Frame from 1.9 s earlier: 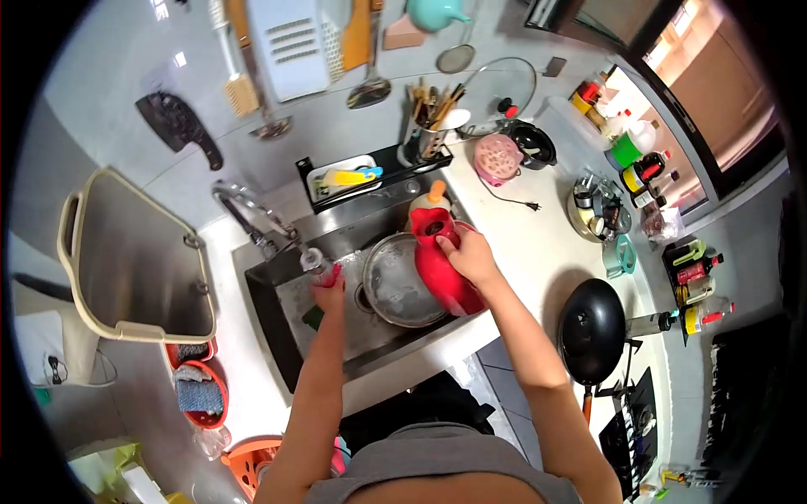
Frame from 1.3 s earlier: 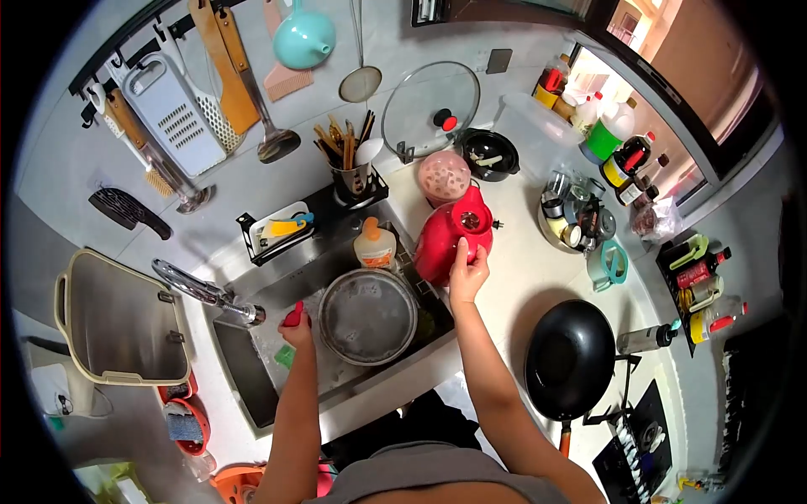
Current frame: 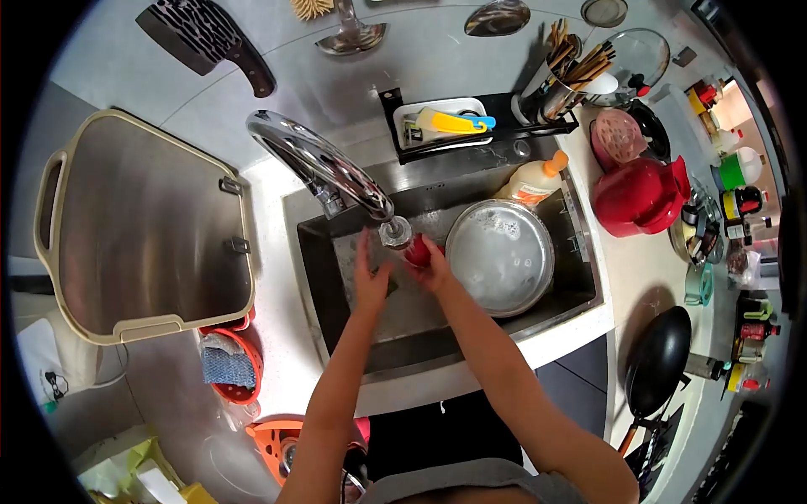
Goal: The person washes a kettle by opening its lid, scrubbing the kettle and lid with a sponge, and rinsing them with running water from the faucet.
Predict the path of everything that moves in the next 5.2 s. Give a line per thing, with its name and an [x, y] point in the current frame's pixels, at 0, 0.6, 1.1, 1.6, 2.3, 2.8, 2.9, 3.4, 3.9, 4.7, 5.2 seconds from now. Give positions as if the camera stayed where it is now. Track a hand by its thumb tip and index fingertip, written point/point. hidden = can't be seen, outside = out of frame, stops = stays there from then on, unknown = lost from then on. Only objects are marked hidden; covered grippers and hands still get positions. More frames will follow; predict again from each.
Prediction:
red and white kettle lid: [416, 252] [427, 262] [433, 261] [413, 276] [420, 258] [428, 252] [427, 253] [424, 266] [418, 263] [408, 262] [401, 257]
chrome gooseneck faucet with flexible spray head: [330, 164] [343, 163] [344, 159] [350, 144] [350, 144] [350, 148] [351, 148] [351, 142] [352, 134] stops
left hand: [397, 258]/[373, 232] [413, 249]/[405, 228] [413, 248]/[405, 228] [409, 258]/[408, 248] [405, 255]/[403, 242] [406, 250]/[401, 224] [408, 249]/[405, 224] [414, 251]/[409, 230] [405, 269]/[400, 268] [422, 274]/[393, 244] [416, 264]/[389, 238]
right hand: [424, 235]/[412, 240] [431, 233]/[412, 233] [420, 261]/[428, 244] [417, 293]/[414, 263] [422, 240]/[426, 241] [433, 234]/[437, 236] [436, 235]/[438, 236] [434, 242]/[413, 251] [431, 257]/[422, 253] [425, 245]/[398, 251] [416, 243]/[406, 248]

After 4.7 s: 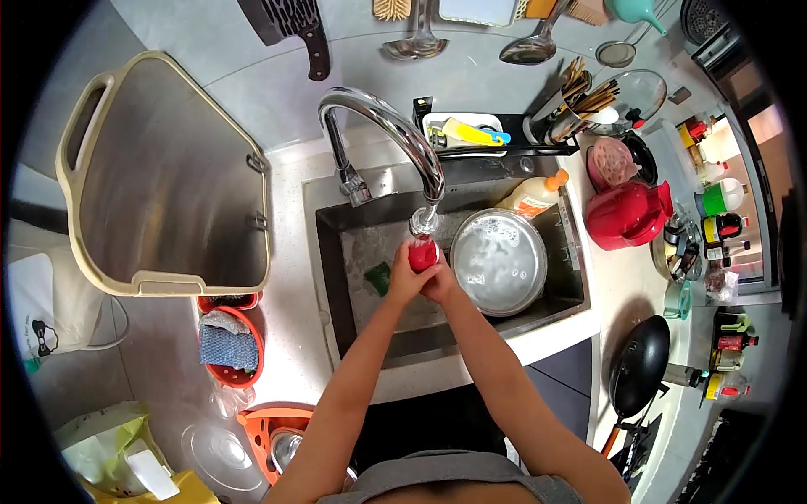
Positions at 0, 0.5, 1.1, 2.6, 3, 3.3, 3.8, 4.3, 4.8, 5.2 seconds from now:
red and white kettle lid: [422, 255] [416, 250] [419, 248] [435, 271] [431, 272] [420, 270] [419, 258] [417, 256] [416, 246] [419, 248]
left hand: [437, 266]/[411, 237] [430, 257]/[406, 232] [409, 252]/[390, 223] [443, 236]/[434, 223] [441, 237]/[435, 223] [413, 256]/[408, 243] [419, 258]/[410, 239] [420, 259]/[408, 238] [419, 252]/[402, 228] [425, 257]/[409, 232]
right hand: [439, 241]/[412, 244] [433, 237]/[420, 242] [433, 236]/[423, 237] [428, 290]/[447, 257] [422, 293]/[446, 258] [415, 297]/[430, 261] [426, 267]/[428, 251] [433, 254]/[419, 257] [434, 246]/[420, 249] [436, 241]/[420, 244]

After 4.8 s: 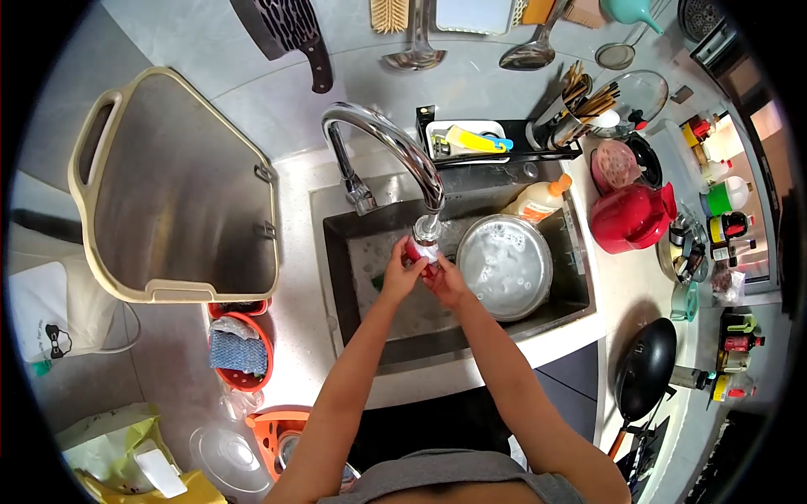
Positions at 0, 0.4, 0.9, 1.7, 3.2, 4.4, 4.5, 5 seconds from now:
red and white kettle lid: [421, 253] [424, 255] [413, 257] [423, 255] [418, 260] [438, 258] stops
left hand: [424, 259]/[408, 235] [430, 263]/[414, 239] [421, 262]/[402, 240] [430, 268]/[413, 233] [423, 263]/[409, 242] [438, 269]/[426, 249] stops

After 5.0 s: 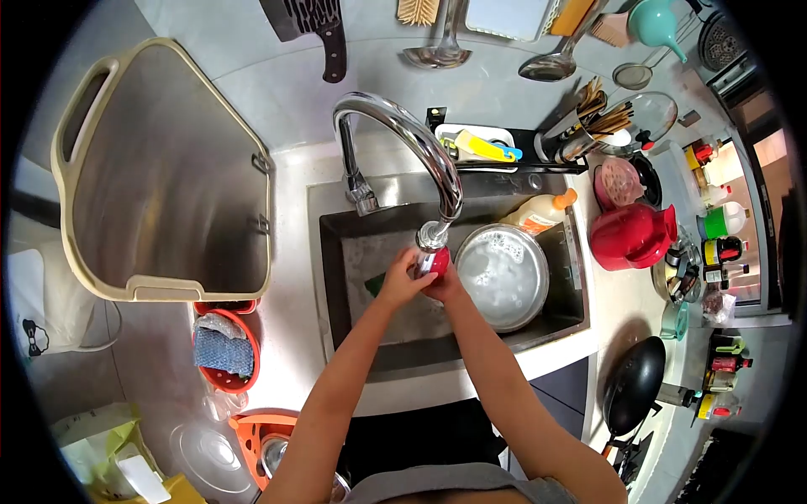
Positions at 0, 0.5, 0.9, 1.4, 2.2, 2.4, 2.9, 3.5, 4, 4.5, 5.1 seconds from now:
red kettle: [632, 237] [632, 237] [632, 237] [632, 237] [632, 237] [632, 237] [632, 237] [632, 237] [632, 235] [620, 285] [572, 234]
red and white kettle lid: [432, 262] [435, 260] [447, 268] [442, 270] [440, 263] [452, 269] [473, 299] [515, 291] [517, 290] [513, 295] [445, 322]
chrome gooseneck faucet with flexible spray head: [417, 134] [417, 134] [418, 140] [418, 146] [422, 160] stops
chrome faucet lever: hidden hidden hidden hidden [374, 212] [376, 191] [390, 191] stops
left hand: [436, 276]/[424, 259] [425, 266]/[409, 230] [454, 245]/[454, 230] [455, 246]/[454, 231] [411, 217]/[409, 208] [407, 182]/[401, 182] [477, 317]/[487, 276] [520, 299]/[513, 282] [529, 300]/[510, 286] [526, 305]/[502, 286] [460, 331]/[432, 312]
right hand: [440, 248]/[422, 251] [437, 243]/[425, 241] [444, 248]/[434, 246] [469, 250]/[446, 256] [474, 247]/[453, 258] [486, 254]/[462, 262] [489, 279]/[474, 286] [562, 298]/[566, 291] [648, 247]/[650, 251] [611, 290]/[613, 278] [514, 292]/[511, 284]

